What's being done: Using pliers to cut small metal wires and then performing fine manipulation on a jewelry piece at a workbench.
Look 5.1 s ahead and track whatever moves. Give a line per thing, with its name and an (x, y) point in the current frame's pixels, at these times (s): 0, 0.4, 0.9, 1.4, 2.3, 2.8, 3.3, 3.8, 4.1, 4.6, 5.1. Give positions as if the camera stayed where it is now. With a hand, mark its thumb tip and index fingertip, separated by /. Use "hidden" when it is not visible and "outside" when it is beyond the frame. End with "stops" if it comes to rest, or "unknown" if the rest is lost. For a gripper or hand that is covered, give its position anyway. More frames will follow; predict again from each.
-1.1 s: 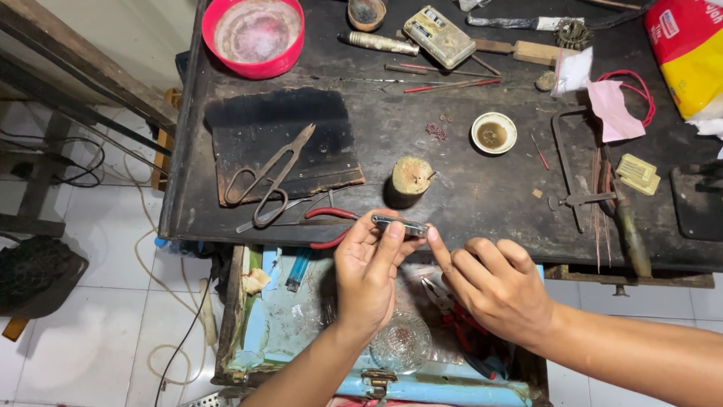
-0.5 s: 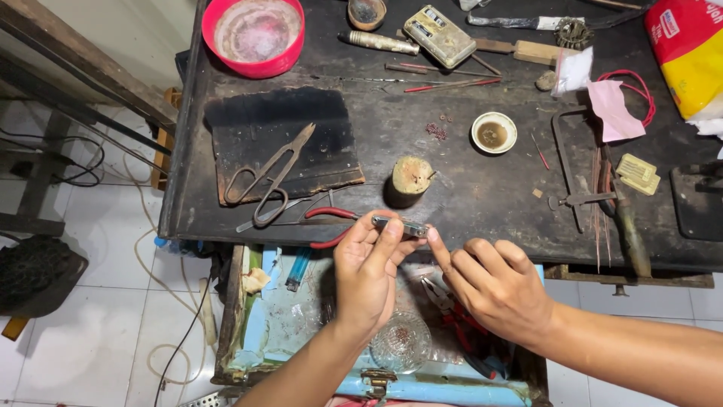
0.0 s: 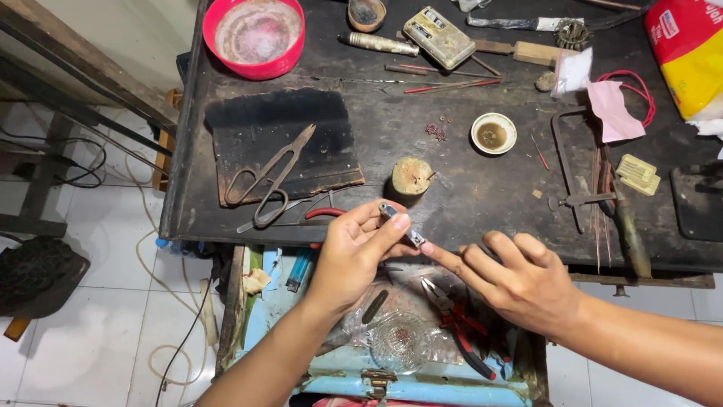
silver nail clipper: (403, 226) (407, 232) (409, 238) (410, 240) (411, 245) (410, 239) (377, 241) (387, 255) (393, 265) (397, 276) (378, 223)
left hand: (405, 219)/(410, 220) (420, 226)/(387, 238) (423, 232)/(399, 244) (421, 231)/(406, 241) (422, 238)/(421, 238) (416, 232)/(421, 236) (394, 253)/(399, 243) (422, 262)/(420, 268) (418, 263)/(415, 271) (416, 257)/(412, 263) (397, 225)/(391, 185)
right hand: (469, 250)/(425, 244) (469, 263)/(423, 256) (468, 267)/(421, 263) (466, 271)/(423, 265) (466, 284)/(423, 271) (470, 276)/(427, 264) (470, 274)/(424, 263) (462, 280)/(421, 266) (468, 277)/(423, 268) (468, 272)/(426, 257) (472, 269)/(427, 254)

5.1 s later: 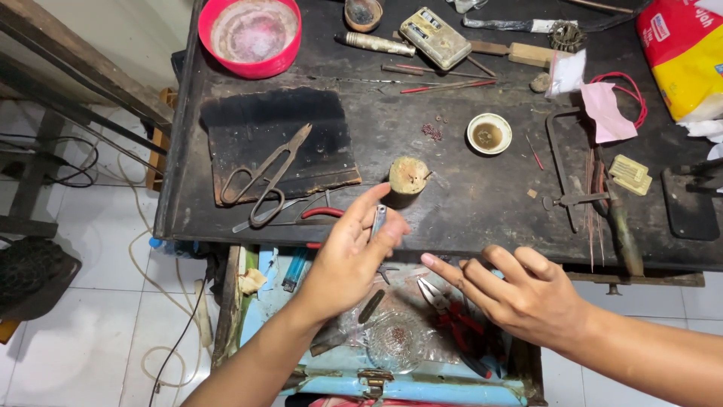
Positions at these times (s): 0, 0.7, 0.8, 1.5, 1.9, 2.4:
silver nail clipper: (376, 224) (401, 230) stops
left hand: (395, 226)/(389, 186) (404, 219)/(408, 220) (404, 218)/(409, 223) (410, 222)/(401, 234) (408, 220)/(406, 232) (409, 219)/(408, 228)

